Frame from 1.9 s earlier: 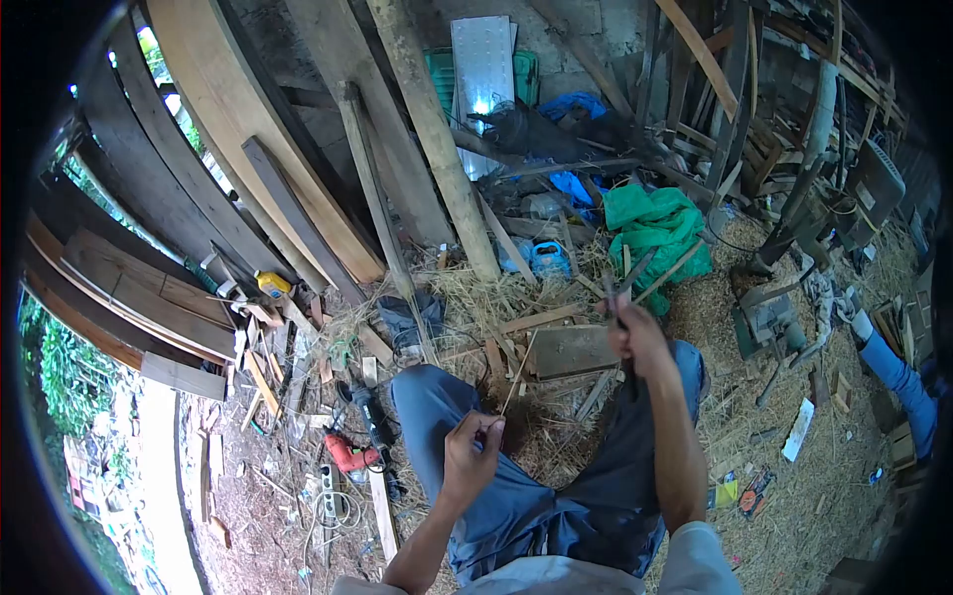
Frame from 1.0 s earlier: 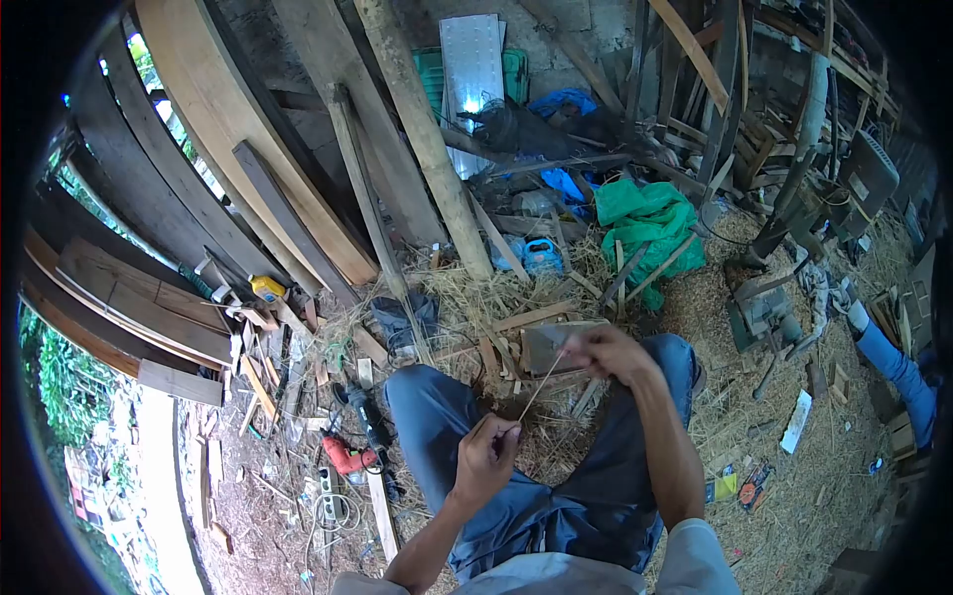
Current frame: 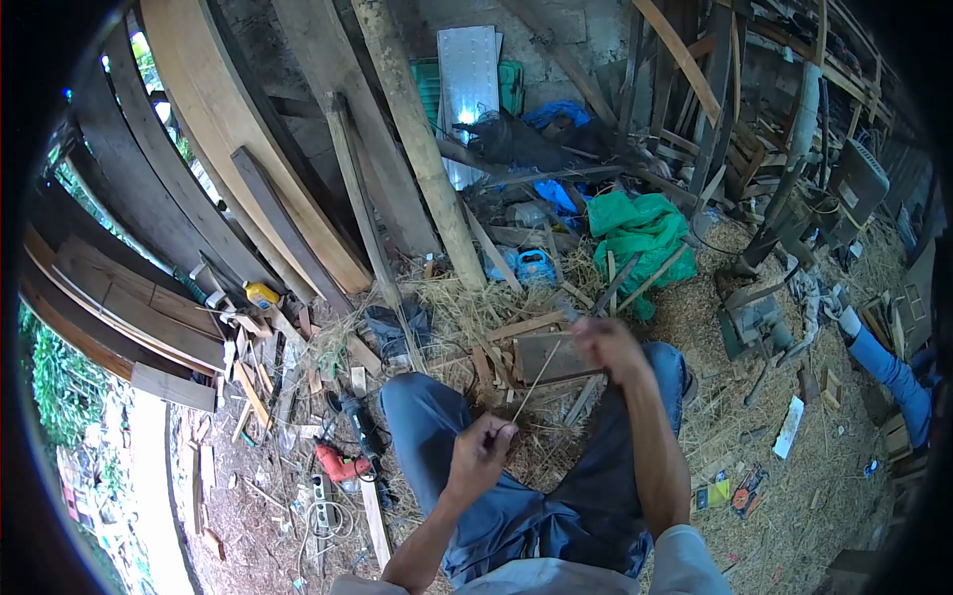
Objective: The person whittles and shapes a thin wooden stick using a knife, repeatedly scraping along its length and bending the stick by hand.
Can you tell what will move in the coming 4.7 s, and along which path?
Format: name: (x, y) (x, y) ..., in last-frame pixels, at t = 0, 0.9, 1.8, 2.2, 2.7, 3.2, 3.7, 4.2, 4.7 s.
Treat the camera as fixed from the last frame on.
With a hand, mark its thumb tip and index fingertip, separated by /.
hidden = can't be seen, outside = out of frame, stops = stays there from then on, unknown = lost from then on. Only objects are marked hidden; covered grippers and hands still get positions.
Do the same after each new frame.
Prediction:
thin wooden stick: (533, 387) (538, 389) (518, 379) (525, 373) (524, 396) (505, 382) (524, 379) (514, 399) (518, 380)
knife with dark handle: (590, 339) (577, 357) (568, 363) (528, 400) (570, 364) (535, 391) (539, 388) (605, 340) (551, 382)
left hand: (507, 428)/(510, 431) (513, 426)/(517, 429) (501, 413)/(508, 422) (505, 412)/(509, 419) (498, 432)/(504, 442) (491, 419)/(496, 423) (505, 423)/(506, 426) (492, 443)/(495, 447) (498, 423)/(499, 424)
right hand: (583, 321)/(573, 334) (565, 340)/(556, 359) (557, 339)/(539, 347) (515, 394)/(515, 407) (556, 350)/(555, 365) (517, 379)/(511, 380) (522, 382)/(521, 393) (593, 317)/(585, 325) (529, 361)/(522, 372)

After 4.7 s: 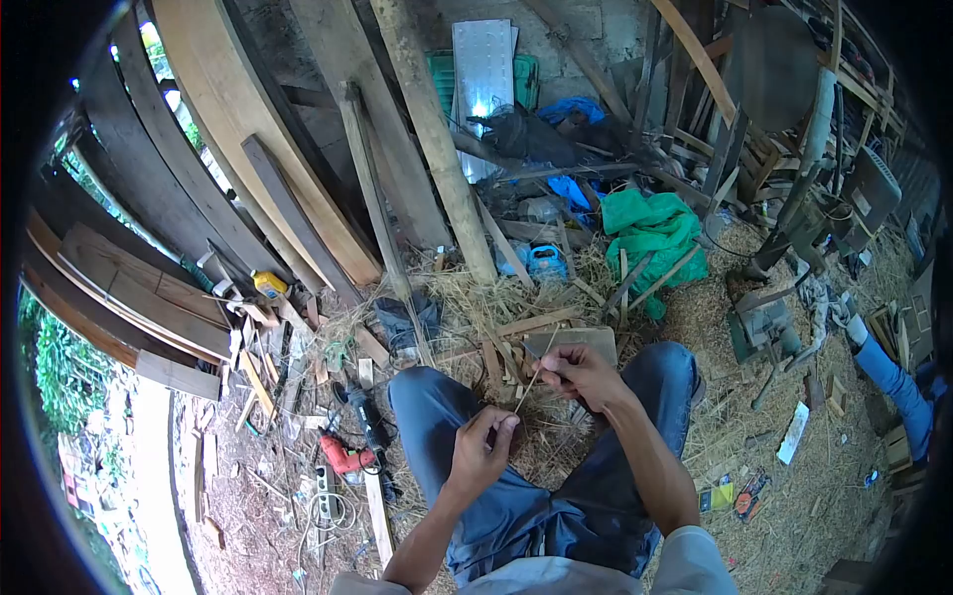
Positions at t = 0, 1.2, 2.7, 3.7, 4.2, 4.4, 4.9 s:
thin wooden stick: (533, 376) (541, 370) (524, 374) (521, 386) (465, 332) (493, 306) (503, 311)
knife with dark handle: (566, 379) (554, 385) (580, 382) (593, 343) (554, 395) (550, 410) (533, 411)
left hand: (511, 420)/(512, 421) (521, 409)/(521, 414) (507, 415)/(502, 415) (498, 431)/(496, 430) (475, 370)/(479, 366) (496, 365)/(498, 352) (510, 373)/(504, 360)
right hand: (545, 358)/(536, 369) (534, 380)/(532, 387) (561, 349)/(549, 360) (582, 331)/(574, 337) (534, 392)/(523, 344) (530, 410)/(514, 354) (517, 414)/(500, 364)

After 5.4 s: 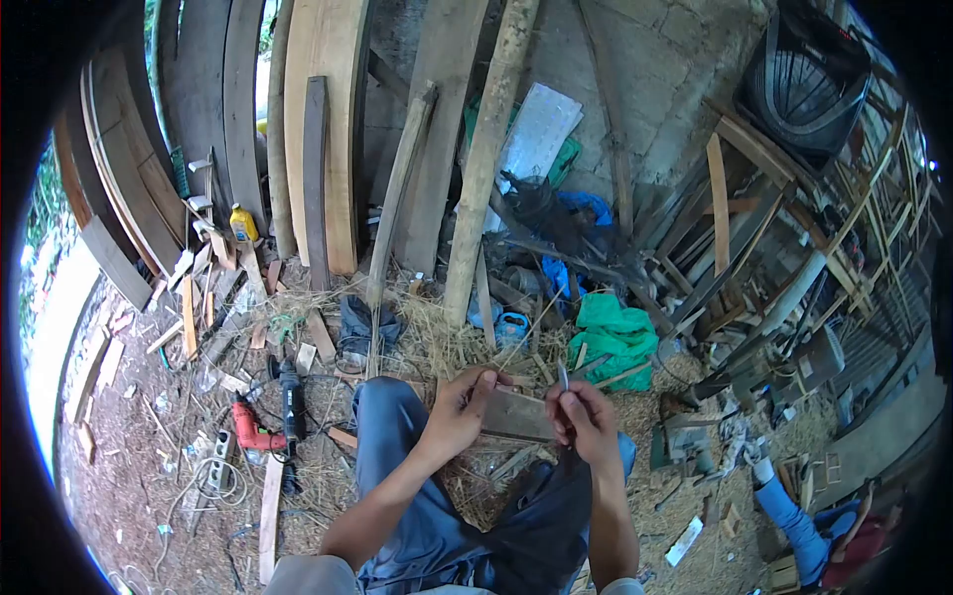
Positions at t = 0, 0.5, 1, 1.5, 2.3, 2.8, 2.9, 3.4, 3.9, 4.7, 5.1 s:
thin wooden stick: (523, 344) (538, 333) (565, 316) (570, 311) (558, 312) (557, 312) (554, 314) (550, 306) (539, 292) (524, 286) (526, 290)
knife with dark handle: (566, 405) (577, 356) (609, 321) (603, 316) (561, 322) (564, 320) (591, 313) (566, 320) (559, 323) (548, 319) (572, 306)
left hand: (494, 377)/(505, 380) (514, 364)/(518, 367) (549, 331)/(549, 337) (558, 320)/(556, 323) (543, 325)/(542, 321) (543, 322)/(542, 324) (538, 324)/(537, 326) (539, 311)/(539, 317) (550, 303)/(555, 306) (533, 300)/(533, 306) (524, 309)/(527, 305)
right hand: (563, 396)/(548, 396) (577, 343)/(573, 322) (615, 300)/(608, 287) (604, 304)/(595, 295) (555, 314)/(551, 318) (556, 314)/(554, 318) (585, 307)/(582, 312) (560, 312)/(554, 312) (545, 321)/(540, 313) (546, 319)/(541, 320) (572, 308)/(563, 315)

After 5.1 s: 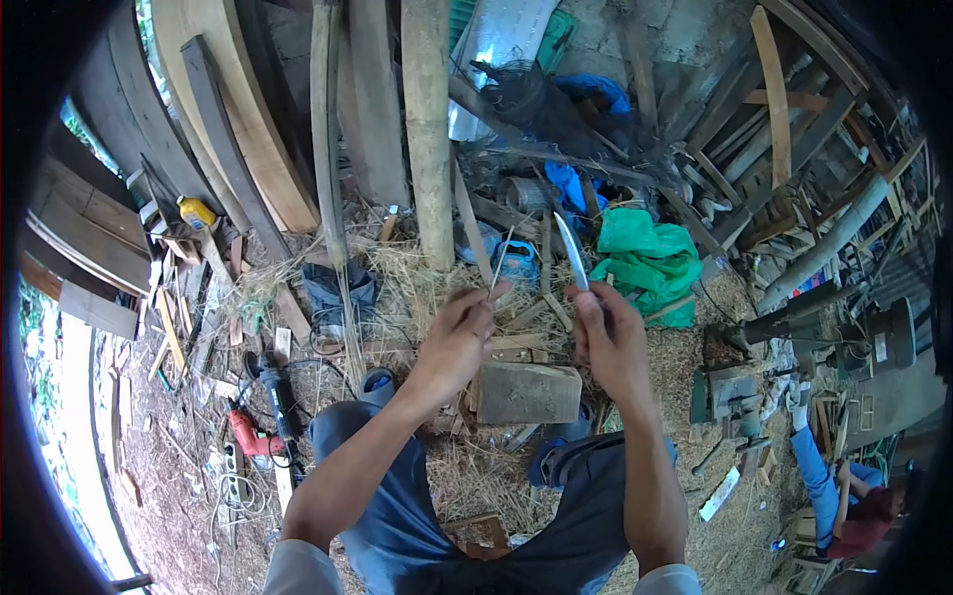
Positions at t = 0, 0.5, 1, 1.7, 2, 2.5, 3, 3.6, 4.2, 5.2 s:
thin wooden stick: (499, 265) (563, 302) (569, 291) (539, 263) (573, 299) (572, 297) (563, 307) (570, 294) (551, 300) (584, 300)
knife with dark handle: (584, 290) (608, 291) (577, 298) (635, 293) (560, 314) (570, 305) (545, 317) (587, 298) (654, 309) (621, 288)
left hand: (496, 306)/(505, 288) (527, 323)/(533, 317) (520, 323)/(519, 312) (491, 306)/(489, 301) (518, 318)/(517, 311) (514, 332)/(521, 320) (514, 322)/(514, 312) (509, 333)/(516, 325) (480, 326)/(490, 315) (512, 340)/(529, 325)
right hand: (583, 297)/(569, 304) (612, 285)/(602, 260) (578, 300)/(561, 292) (648, 274)/(632, 260) (561, 303)/(553, 293) (570, 294)/(558, 299) (543, 311)/(538, 307) (587, 292)/(579, 302) (657, 266)/(644, 266) (630, 283)/(615, 289)

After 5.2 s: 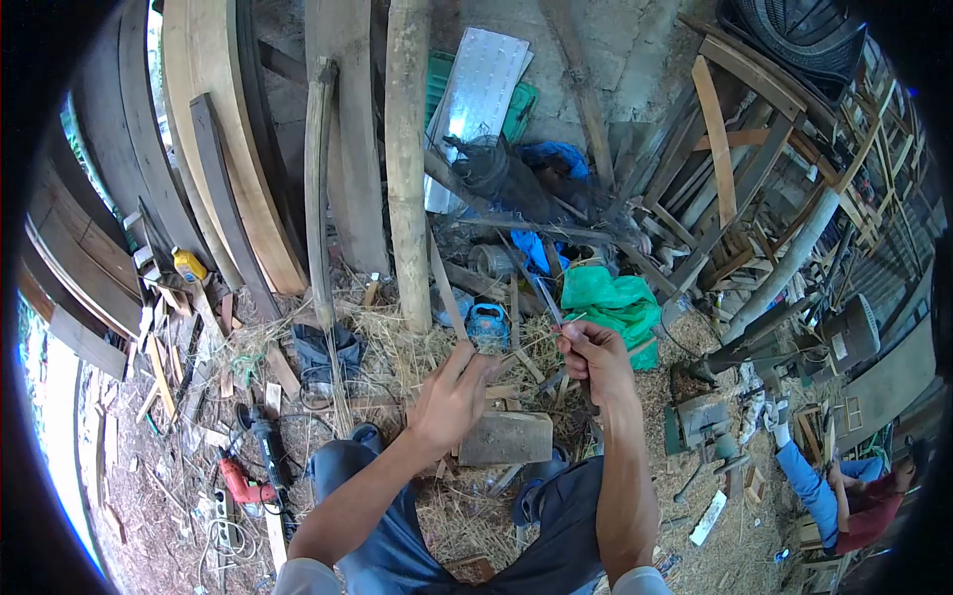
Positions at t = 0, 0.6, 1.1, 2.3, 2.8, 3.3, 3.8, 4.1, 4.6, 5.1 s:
thin wooden stick: (535, 342) (516, 330) (523, 345) (529, 358) (518, 352) (506, 334) (501, 334) (504, 337) (506, 340) (512, 356)
knife with dark handle: (564, 332) (574, 331) (560, 340) (511, 370) (533, 351) (589, 333) (587, 332) (595, 332) (549, 351) (575, 330)
left hand: (481, 376)/(492, 363) (467, 357)/(469, 351) (464, 368)/(478, 357) (484, 366)/(482, 358) (475, 368)/(474, 362) (456, 361)/(452, 353) (447, 357)/(447, 350) (449, 361)/(449, 353) (454, 362)/(452, 356) (457, 370)/(457, 365)
right hand: (571, 327)/(560, 333) (576, 329)/(565, 323) (561, 330)/(548, 334) (510, 359)/(498, 360) (537, 347)/(525, 345) (578, 321)/(570, 311) (570, 332)/(572, 327) (576, 329)/(580, 325) (553, 337)/(531, 333) (582, 321)/(569, 317)

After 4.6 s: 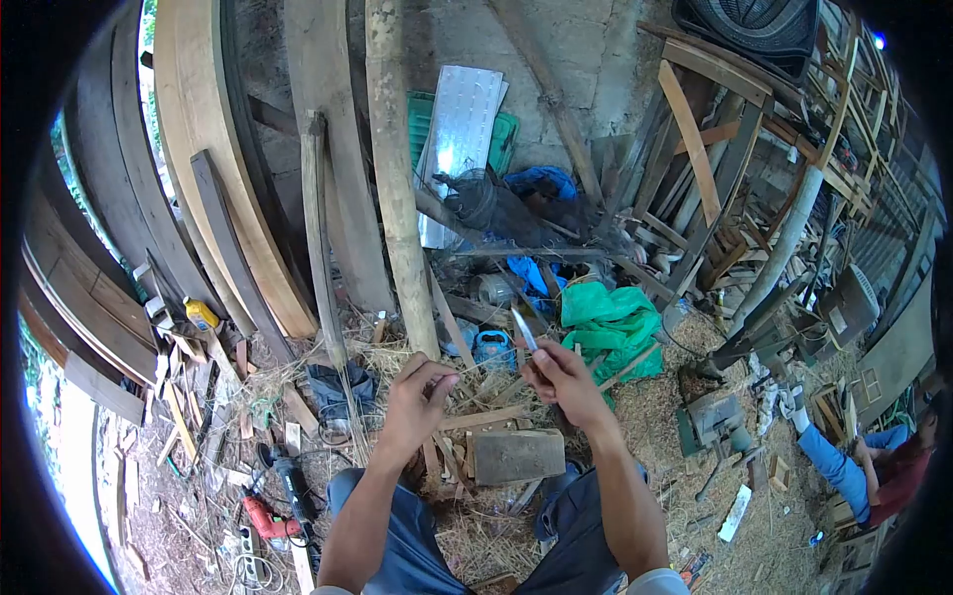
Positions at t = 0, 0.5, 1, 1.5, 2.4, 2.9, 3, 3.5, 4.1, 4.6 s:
thin wooden stick: (499, 357) (507, 371) (508, 364) (511, 358) (508, 362) (516, 373) (517, 372) (471, 364) (434, 320) (498, 361)
knife with dark handle: (539, 363) (564, 342) (548, 354) (568, 344) (517, 388) (508, 391) (510, 389) (616, 333) (512, 394) (564, 353)
left hand: (454, 381)/(451, 376) (458, 389)/(458, 385) (465, 388)/(462, 387) (468, 387)/(467, 384) (470, 386)/(471, 380) (472, 389)/(475, 382) (474, 392)/(477, 386) (447, 380)/(446, 378) (469, 357)/(466, 354) (439, 364)/(442, 367)
right hand: (541, 350)/(522, 349) (569, 333)/(557, 331) (546, 346)/(531, 339) (571, 339)/(559, 335) (513, 370)/(500, 372) (504, 371)/(497, 377) (506, 368)/(502, 377) (612, 323)/(605, 323) (506, 385)/(497, 378) (564, 354)/(563, 350)

